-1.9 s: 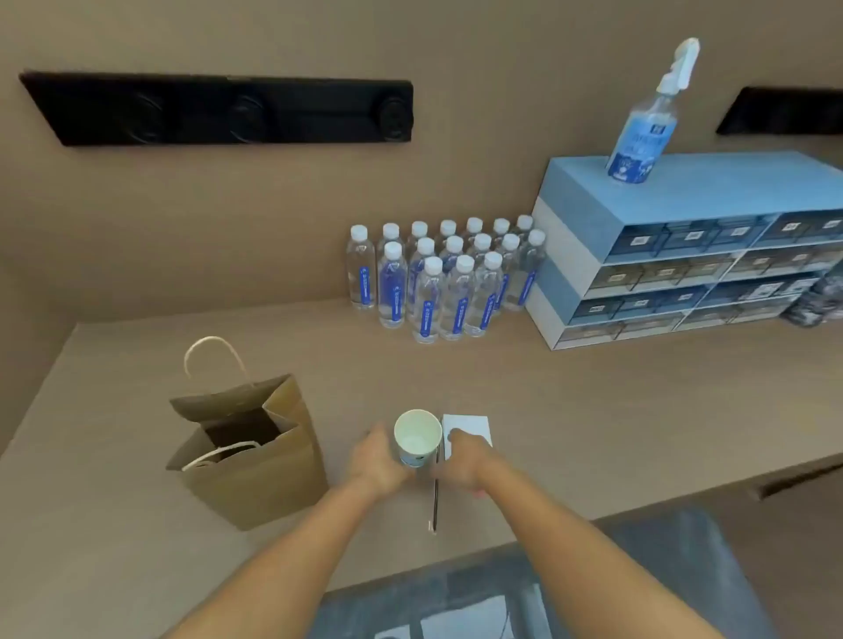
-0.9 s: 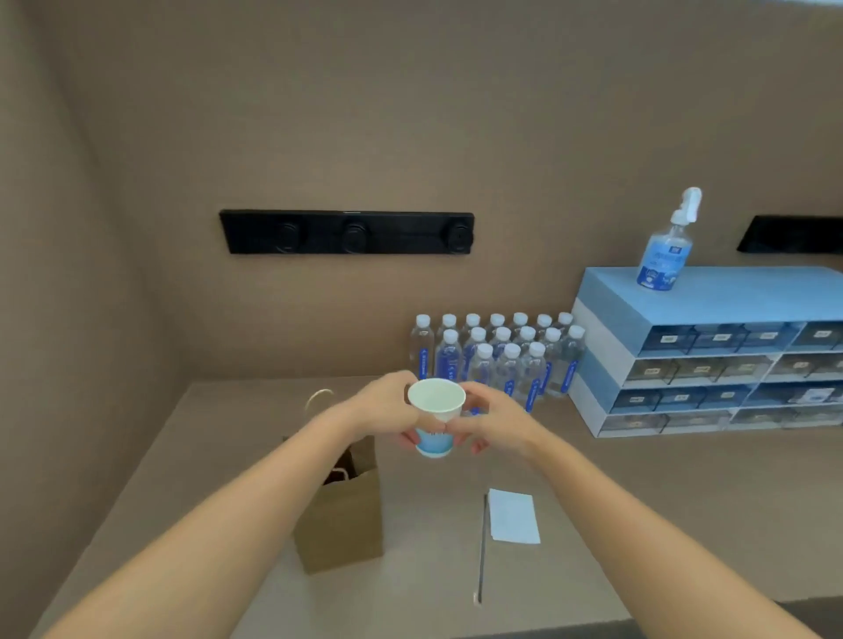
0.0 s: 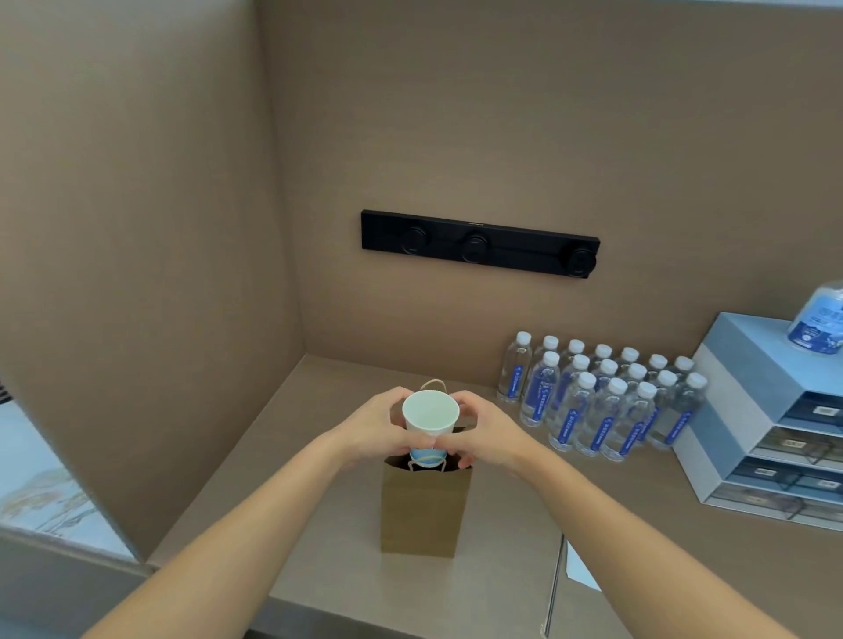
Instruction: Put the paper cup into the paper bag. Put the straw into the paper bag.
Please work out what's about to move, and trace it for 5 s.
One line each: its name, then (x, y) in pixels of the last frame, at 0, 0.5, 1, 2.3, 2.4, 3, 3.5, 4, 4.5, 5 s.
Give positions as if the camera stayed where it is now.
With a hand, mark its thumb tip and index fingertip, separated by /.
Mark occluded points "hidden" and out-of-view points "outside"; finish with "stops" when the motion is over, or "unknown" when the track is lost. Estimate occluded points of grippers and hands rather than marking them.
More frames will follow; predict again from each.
white and blue paper cup: (429, 423) (428, 438) (417, 454) hidden hidden hidden (397, 505) stops
wrapped black straw: (555, 586) (555, 586) (555, 586) (555, 586) (555, 586) (555, 586) (554, 553) (519, 482) (456, 440) (410, 484)
left hand: (434, 445)/(428, 410) (435, 467)/(424, 436) (396, 476)/(381, 471) (375, 488)/(366, 475) (373, 487)/(366, 472) (348, 469)/(338, 462) (350, 522)/(320, 503) (345, 520)/(320, 504) (347, 528)/(320, 502) (347, 530)/(321, 500)
right hand: (431, 443)/(436, 405) (423, 466)/(424, 422) (430, 477)/(443, 453) (390, 488)/(393, 488) (385, 486)/(394, 494) (496, 438)/(488, 442) (543, 586)/(552, 595) (508, 504)/(504, 506) (435, 448)/(431, 447) (490, 451)/(484, 448)

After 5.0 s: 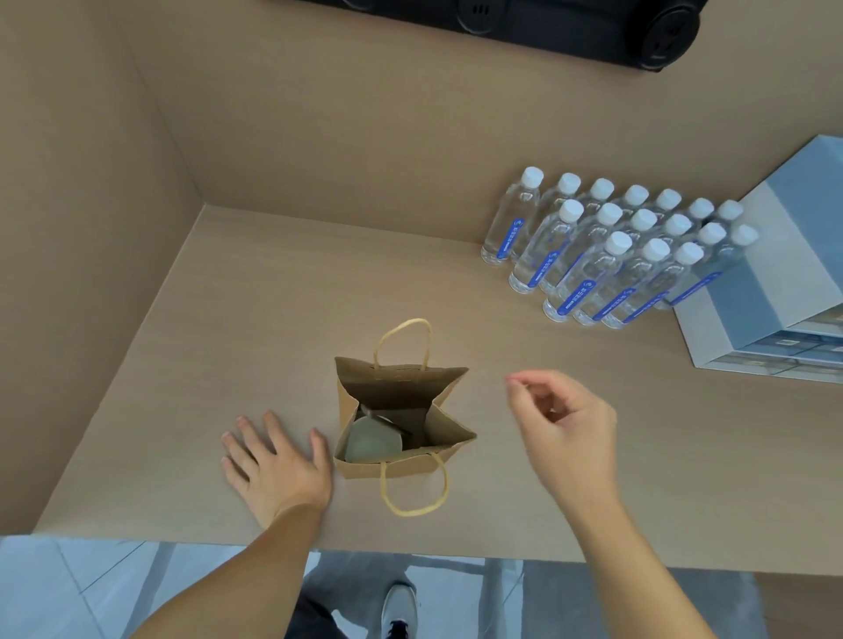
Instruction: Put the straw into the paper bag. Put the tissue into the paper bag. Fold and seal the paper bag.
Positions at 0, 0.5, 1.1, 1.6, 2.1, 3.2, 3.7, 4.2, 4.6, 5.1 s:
folded white tissue: (587, 438) (583, 428) (530, 408) (456, 366) (360, 379) hidden hidden (392, 403) (392, 403) hidden
left hand: (310, 450)/(268, 419) (313, 451)/(266, 419) (316, 449)/(265, 416) (309, 447)/(267, 418) (308, 430)/(266, 421) (310, 434)/(266, 421) (312, 435)/(268, 421) (311, 439)/(269, 422) (310, 436)/(340, 403) (355, 414)/(364, 419)
right hand: (512, 386)/(505, 384) (572, 439)/(568, 412) (518, 413)/(525, 403) (465, 371)/(444, 375) (408, 390)/(411, 393) (398, 410)/(400, 415) (387, 415)/(385, 410) (507, 369)/(474, 357) (462, 466)/(448, 413) (447, 420)/(443, 412)

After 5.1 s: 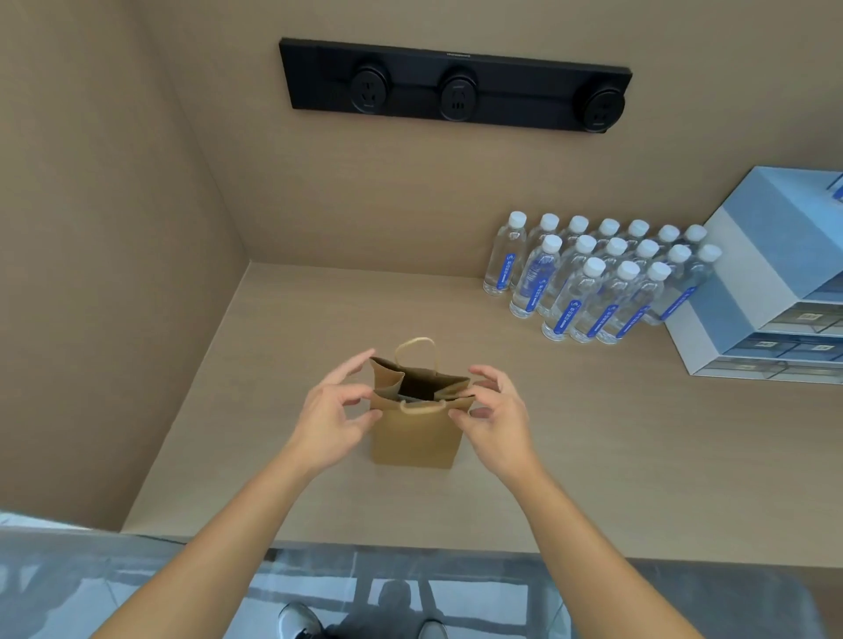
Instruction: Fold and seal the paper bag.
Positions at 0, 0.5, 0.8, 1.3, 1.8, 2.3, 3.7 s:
brown paper bag: (418, 418) (419, 422) (417, 424) (413, 423) (415, 425) (415, 417) (373, 299)
left hand: (379, 412)/(386, 413) (361, 407)/(388, 415) (403, 398)/(412, 381) (389, 397)/(390, 391) (382, 399)/(385, 385) (393, 428)/(389, 388) (360, 295)/(360, 273)
right hand: (454, 415)/(450, 407) (480, 413)/(453, 409) (446, 406)/(429, 393) (446, 407)/(450, 403) (449, 406)/(453, 396) (438, 420)/(435, 403) (393, 311)/(398, 297)

